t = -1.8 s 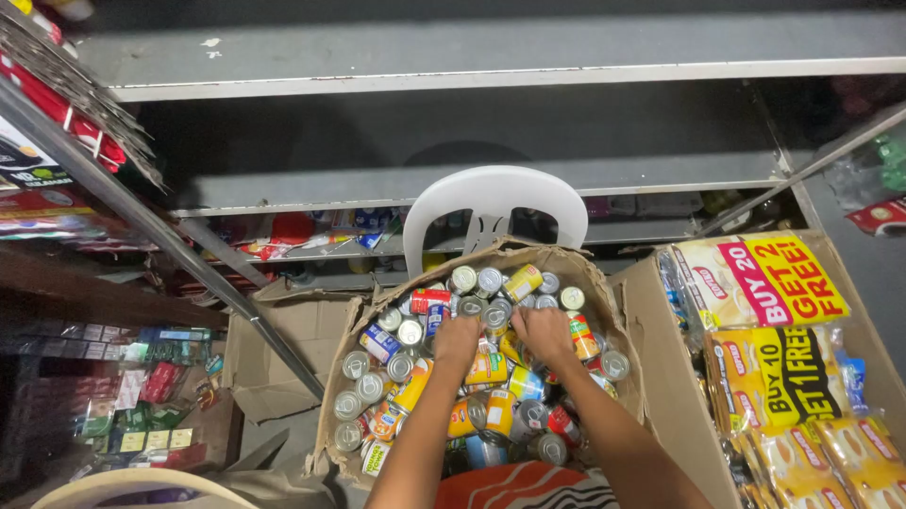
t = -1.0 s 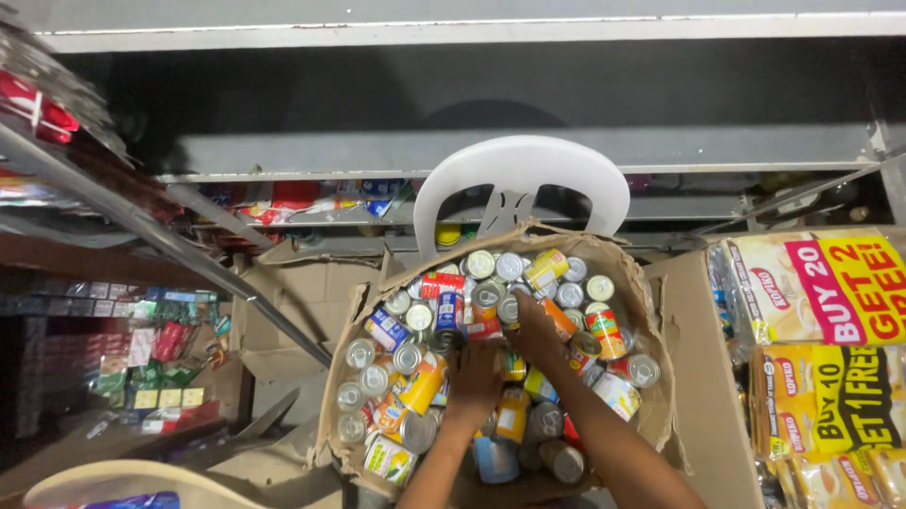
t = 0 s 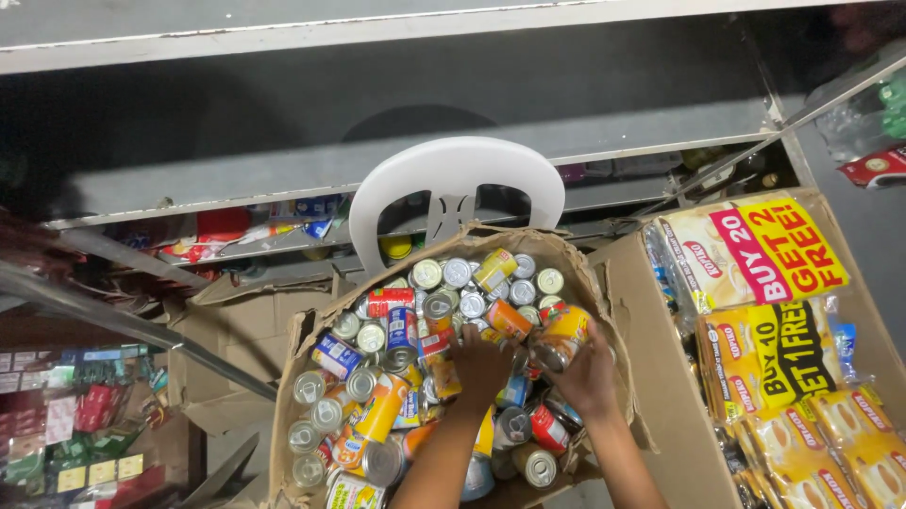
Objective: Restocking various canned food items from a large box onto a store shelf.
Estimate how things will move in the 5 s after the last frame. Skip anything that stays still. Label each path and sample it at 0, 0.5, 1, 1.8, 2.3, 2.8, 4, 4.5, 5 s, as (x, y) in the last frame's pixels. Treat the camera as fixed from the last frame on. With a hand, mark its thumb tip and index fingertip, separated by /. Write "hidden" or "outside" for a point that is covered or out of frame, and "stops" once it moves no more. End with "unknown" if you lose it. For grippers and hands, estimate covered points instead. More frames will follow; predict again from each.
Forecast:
yellow Wow Ulam caldereta can: (561, 336) (562, 377) (595, 357) (549, 341) (530, 344) (524, 334) (525, 99) outside hidden
yellow Wow Ulam afritada can: hidden (500, 331) (528, 368) (520, 393) (520, 413) (518, 421) (472, 224) outside hidden
left hand: (513, 343)/(485, 349) (515, 345)/(487, 339) (543, 400)/(532, 357) (549, 399)/(527, 360) (535, 392)/(513, 365) (526, 375)/(529, 363) (541, 199)/(489, 117) outside unknown
right hand: (592, 321)/(560, 317) (582, 362)/(563, 356) (605, 355)/(605, 336) (549, 339)/(550, 330) (528, 331)/(521, 317) (537, 331)/(521, 315) (495, 216)/(507, 126) outside outside

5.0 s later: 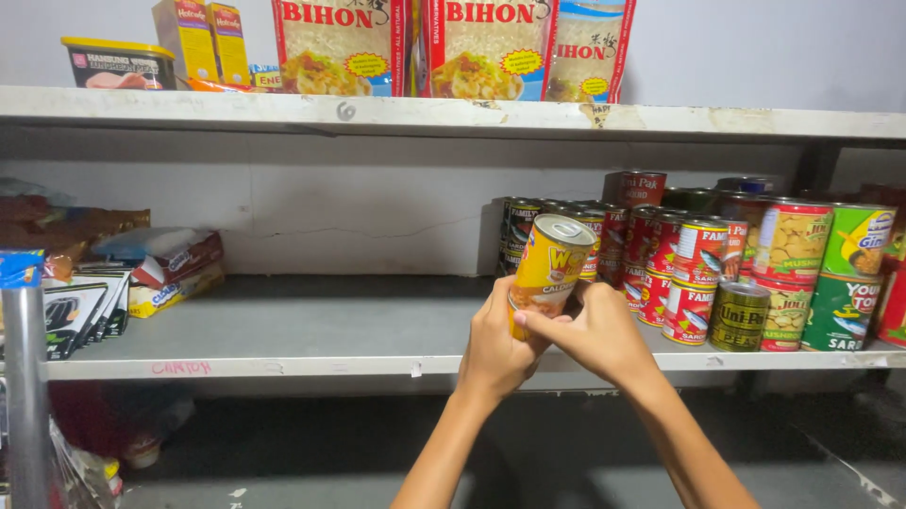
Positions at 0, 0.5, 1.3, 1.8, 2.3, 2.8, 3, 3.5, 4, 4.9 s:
yellow Wow Ulam caldereta can: (551, 263) (517, 249) (519, 248) (524, 252) (513, 246) (557, 276) (549, 283) (548, 292) (495, 209) (489, 221)
yellow Wow Ulam afritada can: (527, 318) (510, 317) (514, 309) (518, 312) (520, 306) (484, 267) (485, 259) (485, 254) (490, 262) (490, 262)
left hand: (564, 317)/(532, 280) (519, 322)/(496, 290) (527, 331)/(505, 305) (532, 343)/(508, 311) (536, 330)/(500, 313) (494, 284)/(470, 263) (485, 270)/(476, 258) (496, 275)/(448, 251) (488, 323)/(469, 323) (488, 324)/(467, 323)
right hand: (525, 319)/(537, 300) (502, 287)/(512, 282) (530, 330)/(548, 299) (543, 345)/(551, 325) (496, 253)/(525, 221) (536, 292)/(567, 262) (523, 297)/(569, 266) (530, 302)/(570, 268) (489, 221)/(505, 178) (486, 222)/(495, 196)

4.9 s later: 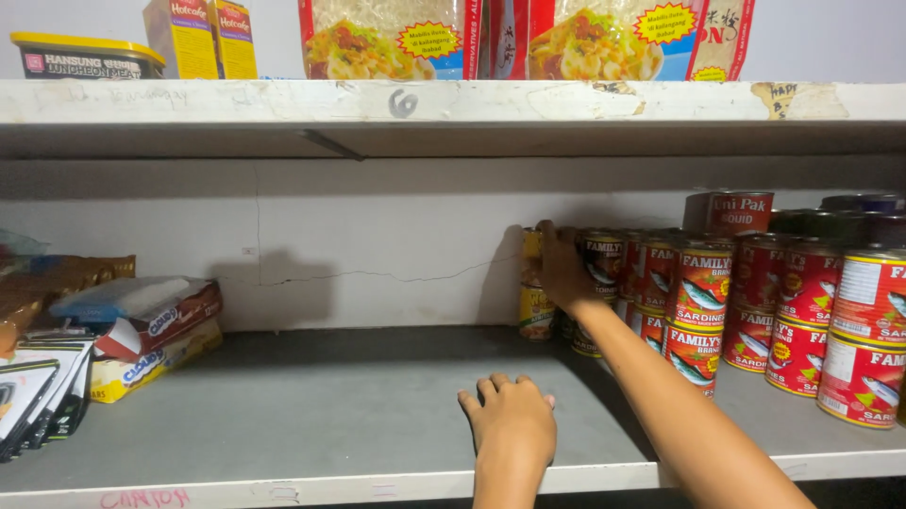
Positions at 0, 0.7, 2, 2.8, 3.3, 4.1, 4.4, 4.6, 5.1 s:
yellow Wow Ulam caldereta can: (534, 257) (553, 262) stops
yellow Wow Ulam afritada can: (535, 311) (538, 307) (563, 323) stops
left hand: (549, 399)/(516, 394) (546, 400)/(517, 392) (552, 415)/(548, 400) outside outside outside outside outside outside
right hand: (530, 259)/(539, 225) (532, 325)/(522, 309) (634, 393)/(635, 366) outside outside outside outside outside outside

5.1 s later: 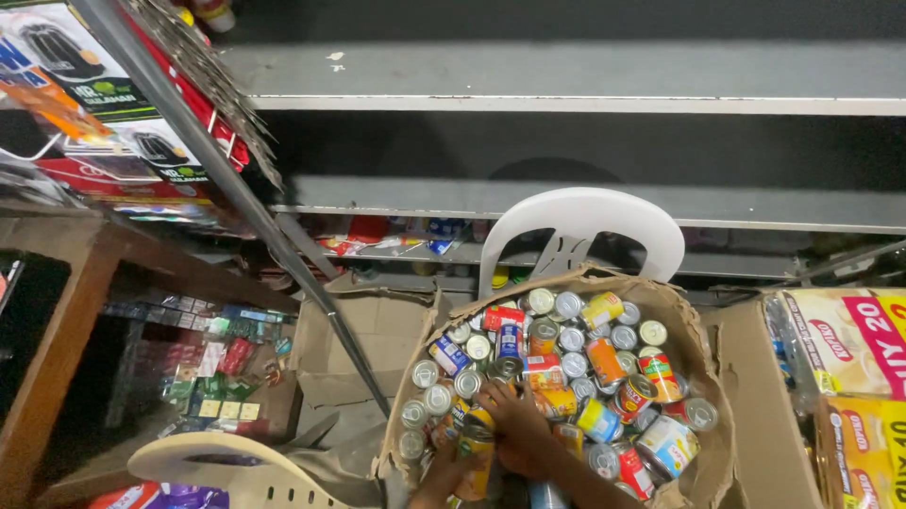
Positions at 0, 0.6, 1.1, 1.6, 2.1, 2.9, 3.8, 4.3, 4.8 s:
yellow and green San Marino can: (476, 455) (551, 461) (570, 476) (574, 471) (557, 437) (595, 245) outside outside outside
yellow-orange Argentina can: (532, 408) (591, 410) (610, 407) (601, 410) (623, 397) (696, 264) outside outside outside
left hand: (484, 456)/(481, 432) (555, 473)/(556, 442) (587, 477)/(587, 446) (593, 462)/(591, 434) (576, 420)/(564, 405) (602, 234)/(597, 213) outside outside outside
right hand: (492, 429)/(472, 391) (607, 410)/(580, 394) (628, 402)/(597, 395) (613, 403)/(591, 396) (643, 390)/(613, 381) (735, 238)/(668, 241) outside outside outside

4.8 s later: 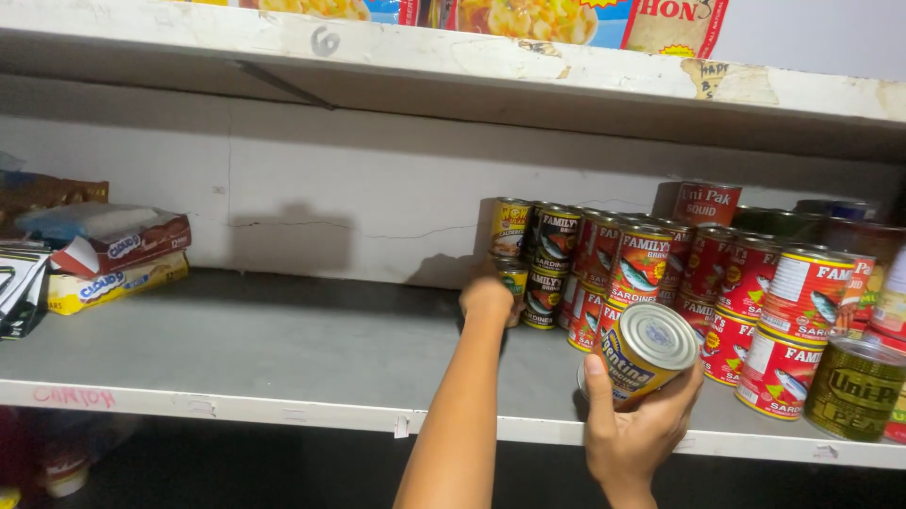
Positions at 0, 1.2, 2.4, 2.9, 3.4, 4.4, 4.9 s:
yellow and green San Marino can: (511, 290) (500, 320) (497, 315) (505, 308) (522, 309) (522, 309) hidden
yellow-orange Argentina can: (641, 356) (511, 255) (512, 249) (512, 249) (512, 249) hidden hidden
left hand: (508, 302)/(492, 279) (503, 368)/(494, 382) (503, 364)/(495, 376) (505, 360)/(496, 376) (507, 361)/(497, 373) outside outside
right hand: (592, 358)/(682, 334) (500, 265)/(537, 217) (502, 312)/(509, 304) (505, 342)/(500, 338) (518, 392)/(515, 376) outside outside

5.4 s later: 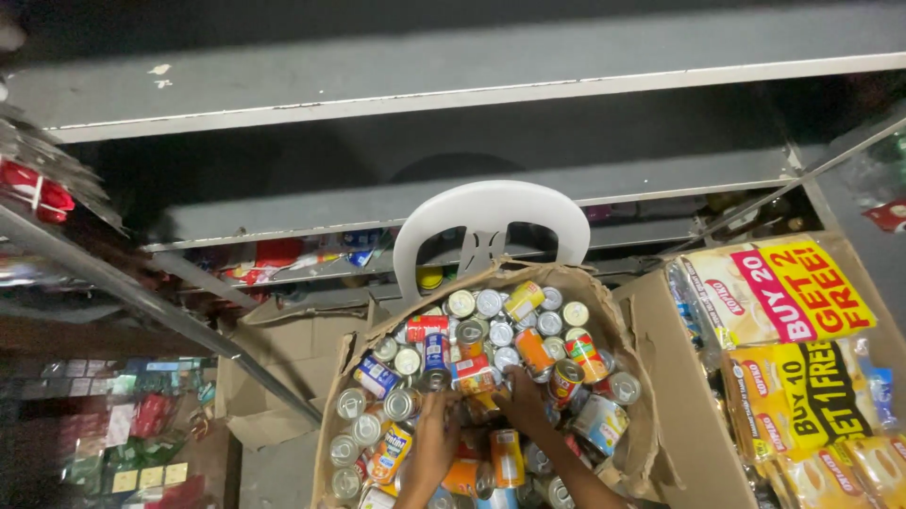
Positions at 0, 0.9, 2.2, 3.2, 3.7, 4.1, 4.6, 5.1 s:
yellow Wow Ulam can: hidden hidden (430, 469) (474, 451) (490, 437) (504, 425) (525, 407) (504, 387)
yellow Wow Ulam caldereta can: hidden hidden (484, 389) (488, 399) (488, 398) (526, 356) (537, 350) (515, 332)
left hand: (452, 412)/(456, 395) (447, 459)/(448, 450) (435, 448)/(418, 434) (487, 479)/(472, 433) unknown
right hand: (495, 395)/(507, 369) (472, 374)/(494, 365) (473, 449)/(468, 420) (491, 418)/(486, 417) (507, 402)/(500, 376) (541, 368)/(528, 332) (534, 334)/(520, 301) (524, 311)/(505, 284)

